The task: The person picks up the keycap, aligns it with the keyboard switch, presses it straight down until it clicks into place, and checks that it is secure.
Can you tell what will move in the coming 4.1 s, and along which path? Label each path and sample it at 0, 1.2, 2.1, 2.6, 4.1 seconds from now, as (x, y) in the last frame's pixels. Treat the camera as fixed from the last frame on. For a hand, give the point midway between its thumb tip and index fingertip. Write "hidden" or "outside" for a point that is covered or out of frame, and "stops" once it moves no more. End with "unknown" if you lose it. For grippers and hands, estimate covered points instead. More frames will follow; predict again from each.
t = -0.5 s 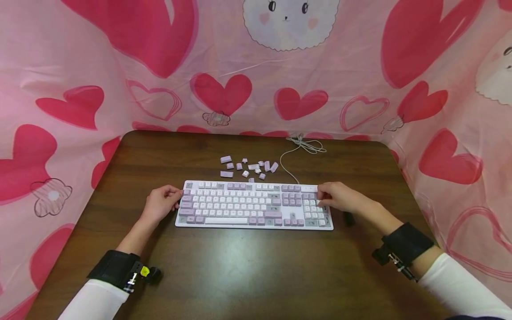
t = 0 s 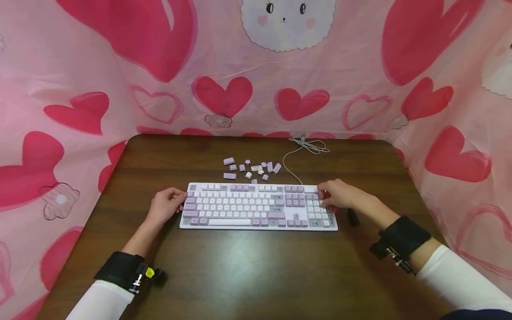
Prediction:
right hand: (322, 206) (324, 206) (323, 204) (323, 205) (255, 170)

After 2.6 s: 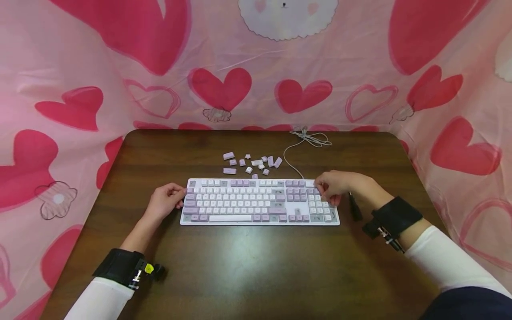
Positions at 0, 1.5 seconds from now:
right hand: (324, 200) (256, 166)

